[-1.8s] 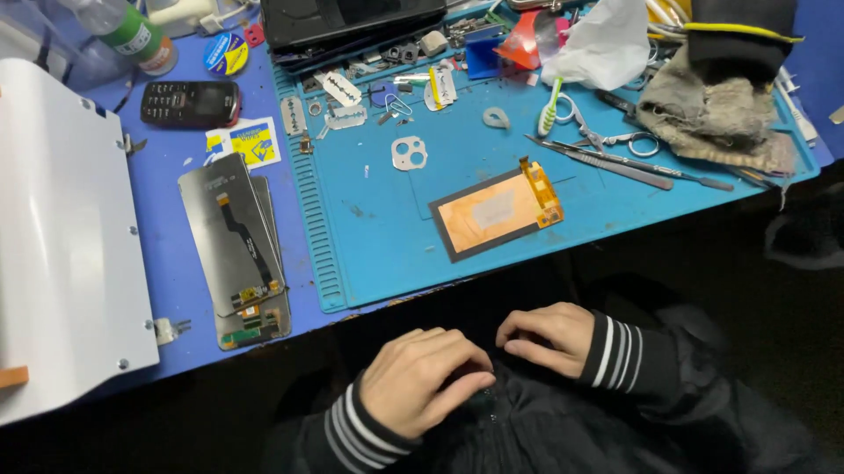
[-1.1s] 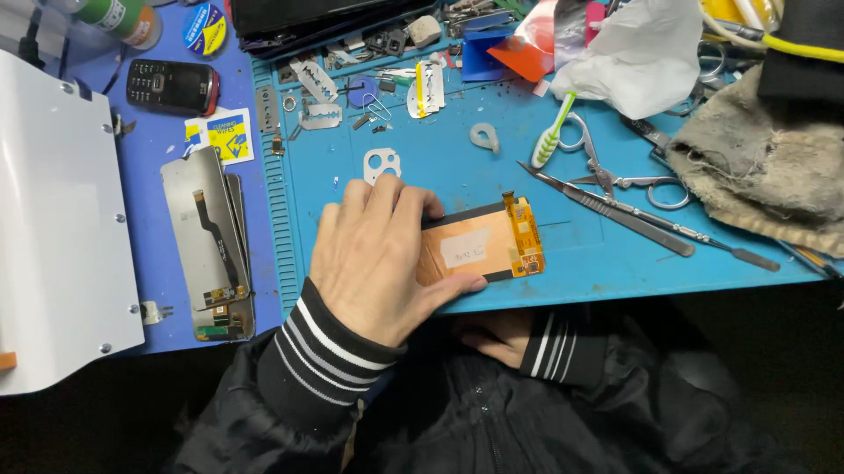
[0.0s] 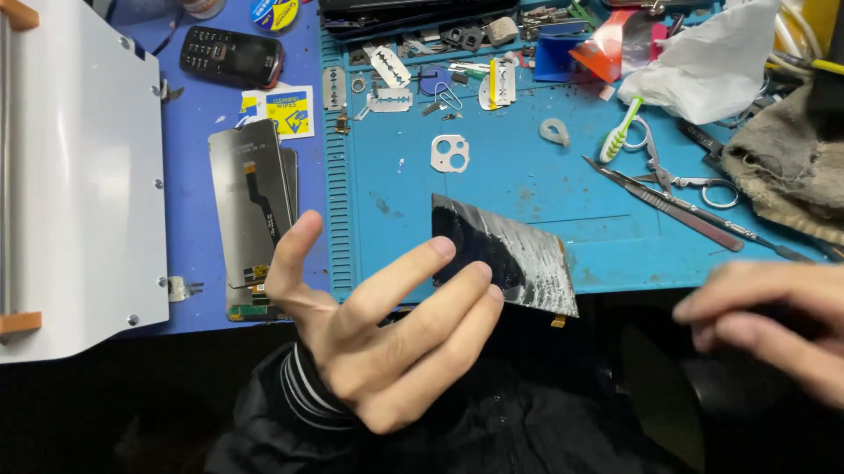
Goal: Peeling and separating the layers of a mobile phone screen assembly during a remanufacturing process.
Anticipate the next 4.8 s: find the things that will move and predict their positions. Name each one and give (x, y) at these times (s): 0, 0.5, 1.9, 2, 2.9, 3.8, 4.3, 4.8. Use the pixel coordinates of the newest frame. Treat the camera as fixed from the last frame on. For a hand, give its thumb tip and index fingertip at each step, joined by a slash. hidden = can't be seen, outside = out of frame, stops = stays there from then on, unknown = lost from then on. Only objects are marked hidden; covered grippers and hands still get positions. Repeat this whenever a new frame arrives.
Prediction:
black phone screen panel with copper backing: (501, 255) (515, 204) (529, 183) (531, 185) (525, 193) (529, 193) stops
left hand: (464, 295)/(492, 296) (414, 249)/(445, 235) (462, 195)/(462, 183) stops
right hand: (700, 351)/(654, 333) (549, 217)/(539, 200) (536, 215)/(558, 169) (541, 211)/(563, 145) (539, 119)/(542, 122) (545, 114)/(539, 124) (550, 117)/(549, 131) (554, 115)/(546, 132)

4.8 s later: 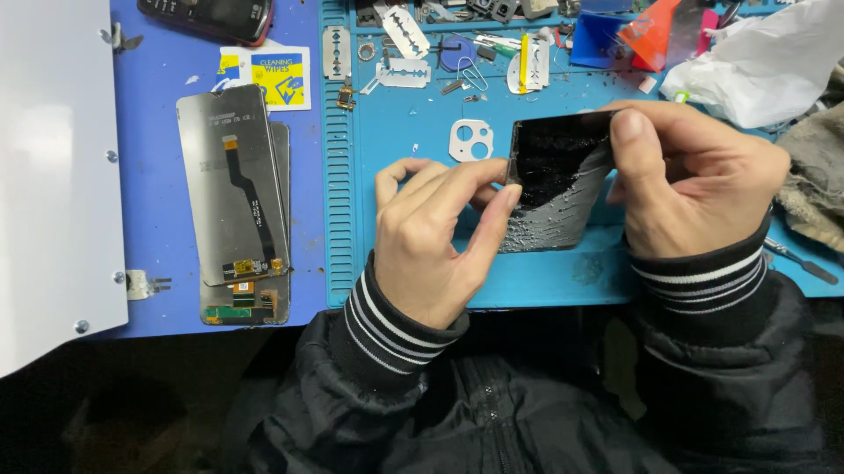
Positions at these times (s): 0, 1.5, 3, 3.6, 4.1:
left hand: (511, 189)/(507, 181) (531, 179)/(525, 172) (526, 183)/(524, 173) (524, 180)/(517, 172) (522, 179)/(517, 172)
right hand: (623, 108)/(601, 125) (637, 113)/(613, 114) (626, 116)/(610, 118) (638, 105)/(615, 109) (640, 101)/(619, 107)

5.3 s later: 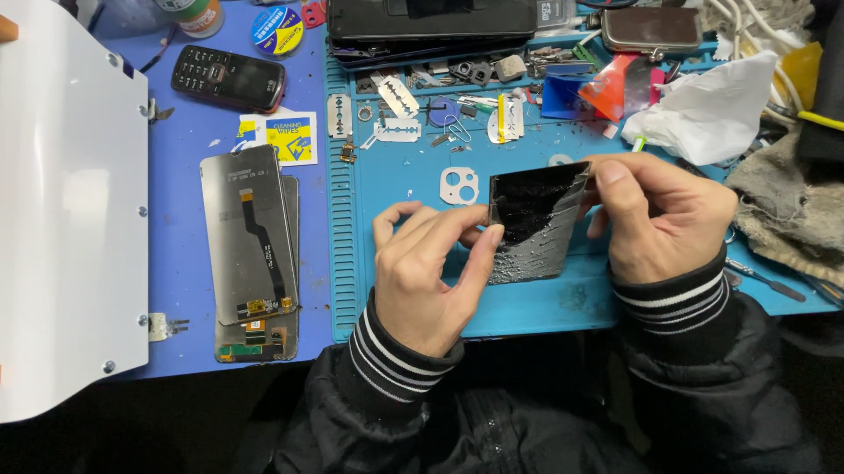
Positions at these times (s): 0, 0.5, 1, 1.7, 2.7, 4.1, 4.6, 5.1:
left hand: (495, 228)/(491, 227) (493, 227)/(492, 226) (496, 229)/(493, 226) (482, 217)/(490, 186) (534, 182)/(531, 173) (526, 178)/(531, 166) stops
right hand: (605, 157)/(578, 170) (599, 158)/(579, 166) (597, 161)/(585, 164) (586, 161)/(574, 162) (592, 163)/(577, 169) (575, 163)/(575, 170) (575, 166)/(575, 167) (575, 173)/(574, 169)

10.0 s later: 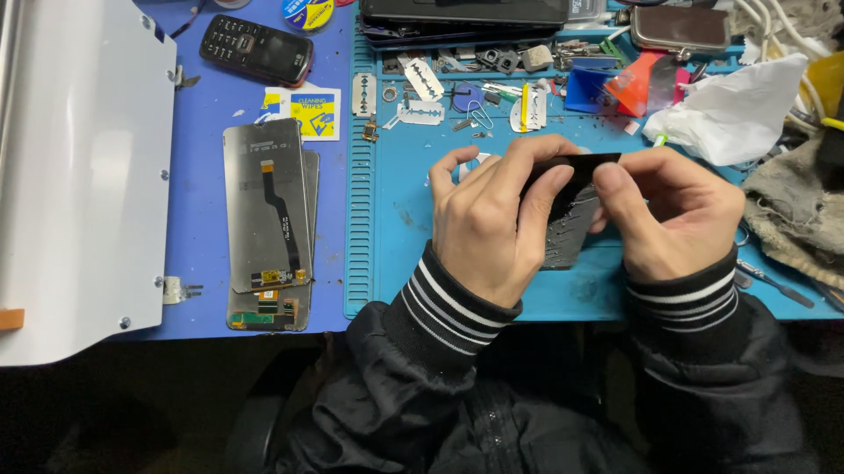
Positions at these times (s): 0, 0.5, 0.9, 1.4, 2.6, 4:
right hand: (599, 174)/(596, 170) (613, 160)/(603, 179) (615, 170)/(604, 171) (619, 162)/(608, 176) (607, 176)/(608, 177) (601, 179)/(609, 172)

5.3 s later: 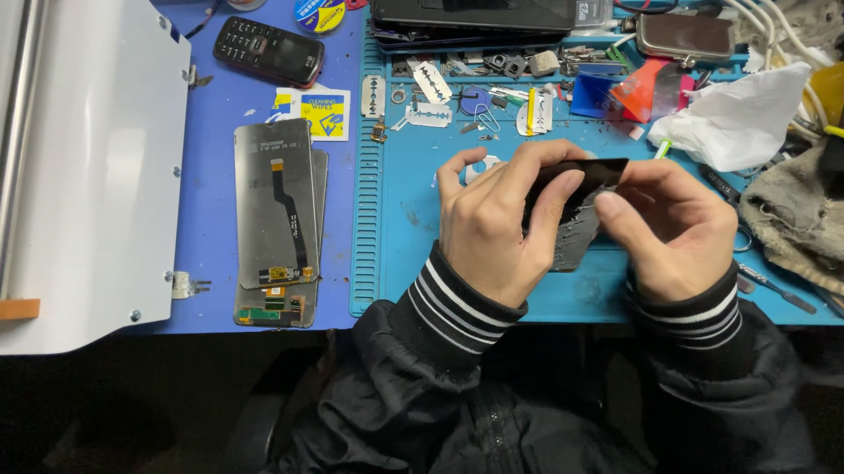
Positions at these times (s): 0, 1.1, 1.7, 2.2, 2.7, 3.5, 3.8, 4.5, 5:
left hand: (565, 172)/(575, 163) (569, 170)/(577, 160) (567, 170)/(578, 161) (569, 172)/(578, 162) (565, 169)/(575, 161) (567, 170)/(580, 160) (569, 173)/(581, 163) (556, 187)/(550, 183) (568, 185)/(553, 180)
right hand: (601, 199)/(611, 181) (607, 180)/(612, 186) (597, 198)/(605, 177) (596, 196)/(604, 186) stops

